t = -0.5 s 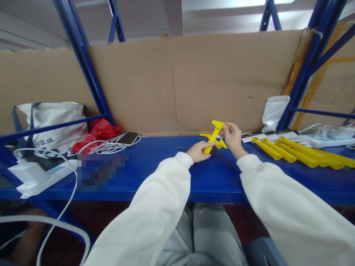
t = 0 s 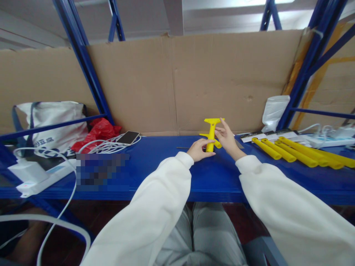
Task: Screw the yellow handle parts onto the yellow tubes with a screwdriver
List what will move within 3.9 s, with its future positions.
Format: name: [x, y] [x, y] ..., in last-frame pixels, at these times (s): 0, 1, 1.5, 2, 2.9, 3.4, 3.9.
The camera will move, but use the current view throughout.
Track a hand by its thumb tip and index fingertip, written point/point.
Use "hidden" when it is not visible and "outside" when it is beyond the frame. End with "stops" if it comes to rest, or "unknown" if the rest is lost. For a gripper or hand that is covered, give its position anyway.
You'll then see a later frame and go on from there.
yellow T-shaped scraper handle: [212, 134] [202, 136] [201, 137] [204, 139] [207, 132] [206, 137] [206, 139]
left hand: [215, 154]/[216, 143] [208, 148]/[206, 137] [203, 148]/[206, 137] [202, 151]/[208, 142] stops
right hand: [211, 129]/[213, 119] [202, 140]/[199, 135] [203, 139]/[201, 138] [208, 142]/[206, 138] [213, 132]/[213, 129] [209, 141]/[210, 139] [213, 146]/[210, 140]

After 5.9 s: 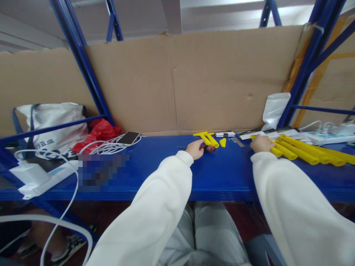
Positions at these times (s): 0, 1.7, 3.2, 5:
yellow T-shaped scraper handle: [269, 147] [210, 143] [203, 138] [191, 145]
black and white packaging card: [248, 136] [205, 129] [201, 130] [229, 134]
left hand: [201, 150]/[206, 140] [205, 131]/[206, 129] [185, 125]/[191, 124] [193, 136]/[187, 132]
right hand: [254, 140]/[252, 137] [205, 136]/[204, 131] [208, 127]/[214, 133] [226, 130]/[224, 129]

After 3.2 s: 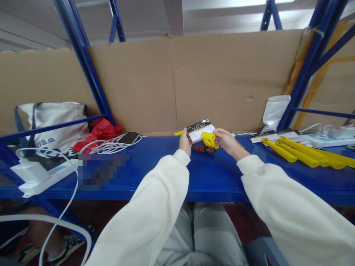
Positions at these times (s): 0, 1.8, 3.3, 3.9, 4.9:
yellow T-shaped scraper handle: [203, 139] [191, 146] [194, 147] [190, 147] [189, 149]
red and black screwdriver: [202, 149] [202, 149] [202, 149] [204, 149] [219, 130]
black and white packaging card: [200, 131] [229, 135] [223, 136] stops
left hand: [185, 125]/[191, 125] [192, 136]/[187, 132] [197, 138]/[193, 134] [190, 135]/[195, 136] [188, 133]/[192, 137]
right hand: [208, 128]/[214, 134] [226, 131]/[224, 130] [222, 137]/[217, 133] [210, 146]/[219, 150] [227, 120]/[226, 125]

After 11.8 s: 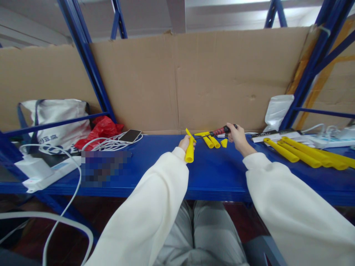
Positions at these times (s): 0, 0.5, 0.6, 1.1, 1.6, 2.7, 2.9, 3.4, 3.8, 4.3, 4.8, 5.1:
yellow T-shaped scraper handle: [190, 148] [191, 148] [191, 148] [192, 149] [191, 149] [191, 149] [191, 149] [191, 148] [192, 148] [196, 150] stops
red and black screwdriver: [221, 131] [224, 130] [224, 130] [224, 130] [225, 130] [224, 131] [224, 131] [220, 133] [205, 145] [207, 148] stops
left hand: [190, 133]/[194, 137] [193, 134]/[197, 138] [192, 136]/[198, 139] [192, 136]/[198, 139] [192, 137]/[197, 139] [192, 137]/[197, 138] [192, 136]/[196, 138] [190, 135]/[195, 137] [191, 134]/[196, 137] [199, 137]/[205, 140] [202, 138]/[208, 141] [197, 136]/[203, 139]
right hand: [223, 121]/[230, 126] [229, 119]/[233, 126] [229, 118]/[233, 126] [230, 118]/[234, 127] [229, 118]/[235, 127] [229, 119]/[233, 127] [228, 121]/[233, 127] [226, 124]/[229, 127] [206, 146]/[210, 144] [206, 142]/[208, 141] [205, 142]/[210, 142] [216, 138]/[218, 138]

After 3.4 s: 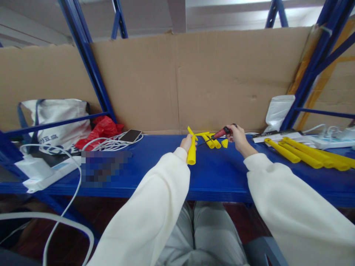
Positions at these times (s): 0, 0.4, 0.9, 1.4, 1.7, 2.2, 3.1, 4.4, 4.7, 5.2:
red and black screwdriver: [221, 133] [206, 146] stops
left hand: [191, 135]/[196, 137] [192, 134]/[197, 137] [199, 137]/[206, 140] [203, 138]/[208, 142] [198, 136]/[203, 139] [196, 135]/[200, 138] [204, 137]/[207, 139] [198, 136]/[201, 136] [198, 137]/[200, 136] [196, 141]/[189, 135]
right hand: [227, 124]/[230, 127] [207, 147]/[210, 144] [207, 142]/[209, 141] [206, 142]/[211, 142] [217, 138]/[219, 138] [239, 143]/[236, 144] [221, 134]/[215, 136] [239, 132]/[231, 132] [241, 131]/[232, 132] [212, 144]/[215, 144]

